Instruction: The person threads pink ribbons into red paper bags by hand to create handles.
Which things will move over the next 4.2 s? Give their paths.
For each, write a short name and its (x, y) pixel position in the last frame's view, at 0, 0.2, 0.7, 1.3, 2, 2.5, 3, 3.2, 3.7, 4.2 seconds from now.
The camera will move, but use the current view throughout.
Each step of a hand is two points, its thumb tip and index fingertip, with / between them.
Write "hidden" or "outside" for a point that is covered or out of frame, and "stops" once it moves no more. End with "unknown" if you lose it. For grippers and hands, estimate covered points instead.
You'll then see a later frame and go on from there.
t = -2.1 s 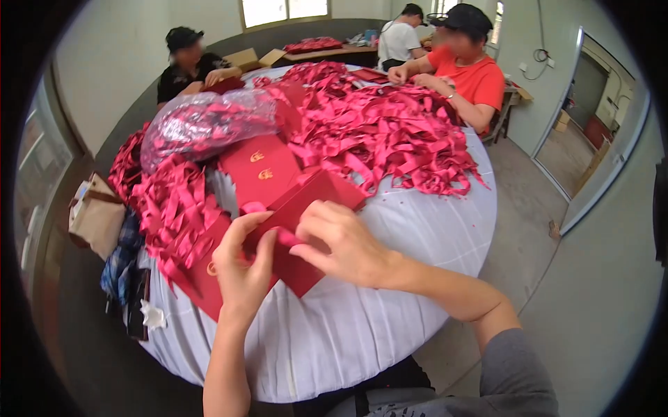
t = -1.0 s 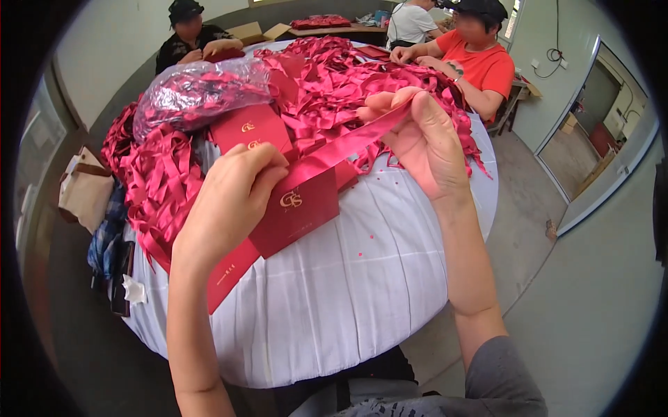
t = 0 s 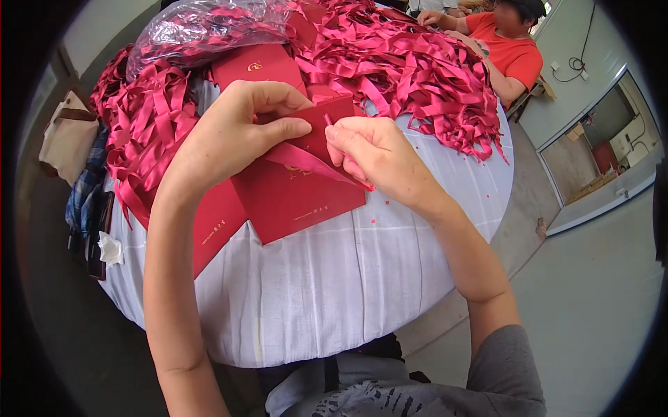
red paper bag with gold logo: (299, 177) (300, 177) (305, 178) (311, 186) (348, 181) (360, 183) (359, 183) (354, 187) (360, 180) (360, 178)
pink satin ribbon: (318, 168) (320, 168) (331, 170) (356, 186) (388, 203) (392, 205) (364, 114) (371, 102) (373, 119) (352, 124)
left hand: (302, 123)/(307, 113) (300, 128)/(308, 113) (305, 130)/(319, 113) (313, 138)/(330, 120) (330, 163)/(338, 147) (333, 167)/(340, 152) (332, 165)/(342, 154) (331, 159)/(336, 153) (352, 171)/(337, 165) (351, 170)/(336, 171)
right hand: (330, 133)/(339, 166) (332, 136)/(345, 169) (343, 137)/(361, 167) (344, 136)/(358, 157) (363, 133)/(367, 127) (356, 156)/(377, 156) (371, 40)/(365, 53) (417, 30)/(386, 35) (352, 107)/(342, 109) (356, 88)/(367, 132)

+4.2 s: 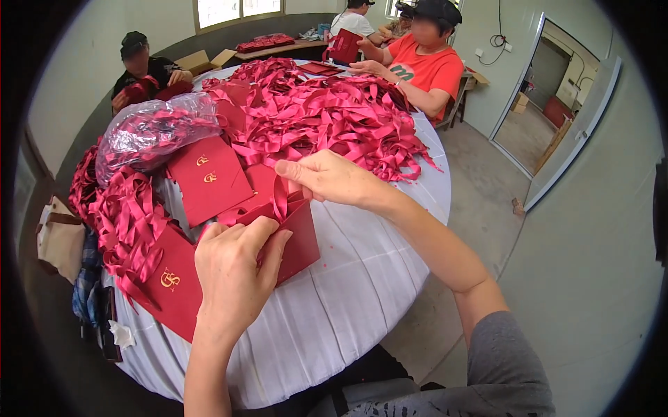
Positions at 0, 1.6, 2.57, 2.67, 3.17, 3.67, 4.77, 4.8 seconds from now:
red paper bag with gold logo: (290, 238) (288, 238) (271, 263) (272, 268) (278, 281) (280, 293) (273, 281) (269, 280)
pink satin ribbon: (280, 196) (274, 183) (260, 235) (259, 237) (256, 247) (252, 262) (226, 269) (218, 267)
left hand: (283, 234)/(271, 237) (274, 234)/(271, 228) (236, 216)/(237, 210) (234, 218)/(235, 208) (218, 211)/(222, 214) (208, 204)/(214, 204) (193, 204)/(180, 194) (186, 204)/(169, 191)
right hand: (272, 169)/(296, 197) (266, 162)/(254, 175) (276, 191)/(265, 189) (273, 195)/(262, 191) (272, 213)/(266, 213) (271, 225)/(262, 227) (269, 208)/(267, 212) (268, 202)/(265, 206)

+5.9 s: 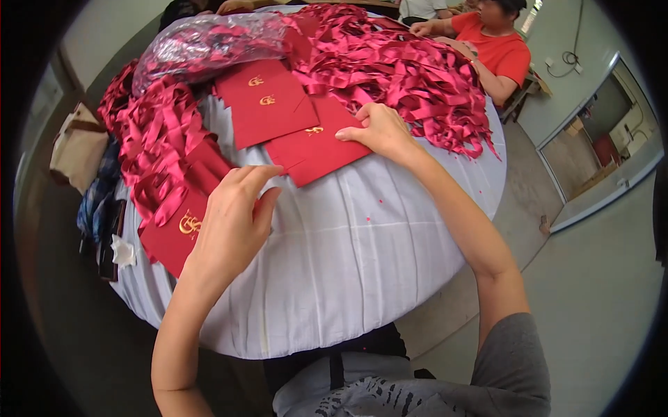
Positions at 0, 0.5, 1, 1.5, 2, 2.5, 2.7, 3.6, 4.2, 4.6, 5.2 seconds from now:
red paper bag with gold logo: (322, 146) (383, 200) (343, 180) (357, 201) (347, 207) (327, 200) (319, 199) (297, 174) (299, 175) (314, 187) (318, 191)
pink satin ribbon: hidden hidden hidden hidden hidden hidden hidden (405, 185) (398, 184) (327, 171) (332, 177)
left hand: (271, 192)/(276, 172) (323, 181)/(309, 143) (290, 179)/(294, 144) (313, 199)/(332, 174) (313, 224)/(320, 209) (270, 195)/(276, 190) (266, 195)/(270, 186) (243, 160)/(244, 155) (248, 160)/(249, 153) (260, 160)/(270, 154) (265, 163)/(275, 157)
right hand: (339, 135)/(364, 118) (415, 177)/(414, 179) (390, 176)/(384, 167) (395, 193)/(388, 160) (387, 213)/(407, 199) (369, 77)/(364, 70) (332, 84)/(339, 79) (412, 190)/(400, 174) (391, 109)/(364, 135) (299, 167)/(311, 180) (305, 177)/(320, 187)

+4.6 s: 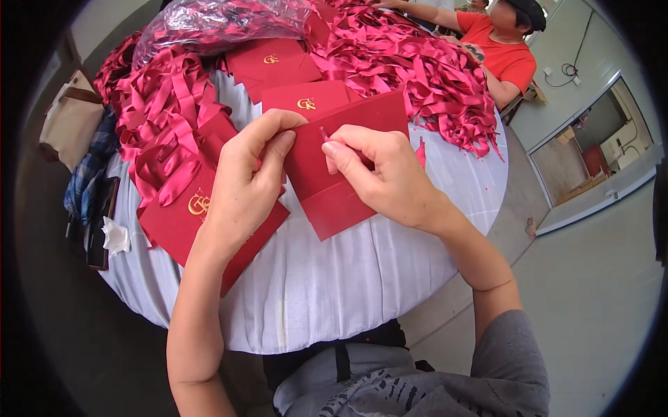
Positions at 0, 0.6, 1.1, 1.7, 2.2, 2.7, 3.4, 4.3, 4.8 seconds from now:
red paper bag with gold logo: (339, 172) (343, 176) (348, 177) (355, 180) (354, 176) (340, 185) (374, 173) (359, 155) (369, 171)
pink satin ribbon: (360, 156) (364, 163) (337, 157) (358, 158) (354, 159) (385, 197) (369, 189) (331, 180) (378, 210)
left hand: (289, 138)/(299, 133) (294, 143)/(304, 137) (312, 160)/(317, 141) (313, 163)/(321, 143) (317, 162)/(327, 141) (315, 169)/(319, 134) (343, 186)/(337, 170) (322, 161)/(313, 147) (320, 170)/(343, 139)
right hand: (332, 149)/(341, 164) (336, 161)/(349, 173) (337, 159)/(354, 185) (340, 166)/(363, 179) (338, 163)/(354, 175) (345, 165)/(346, 151) (330, 94)/(330, 103) (342, 209)/(357, 195) (430, 238)/(422, 231)

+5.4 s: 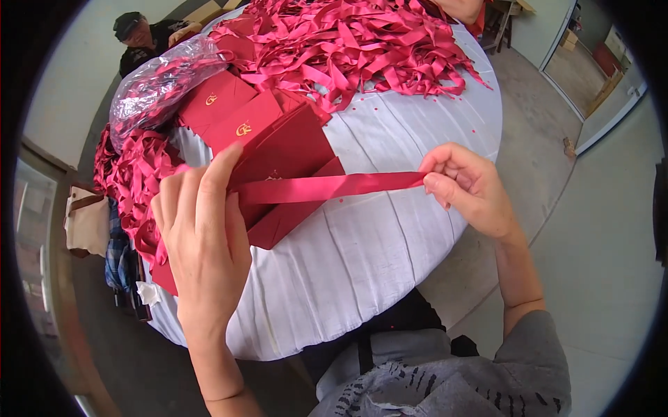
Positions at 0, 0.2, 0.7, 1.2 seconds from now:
red paper bag with gold logo: (284, 175) (284, 173) (287, 174) (273, 192)
pink satin ribbon: (318, 188) (330, 191) (310, 215) (311, 212)
left hand: (230, 193)/(235, 165) (240, 175)/(237, 156) (253, 151)/(254, 129) (258, 160)/(260, 142)
right hand: (426, 183)/(421, 176) (432, 172)/(424, 159) (399, 161)/(356, 140) (290, 160)/(293, 173)

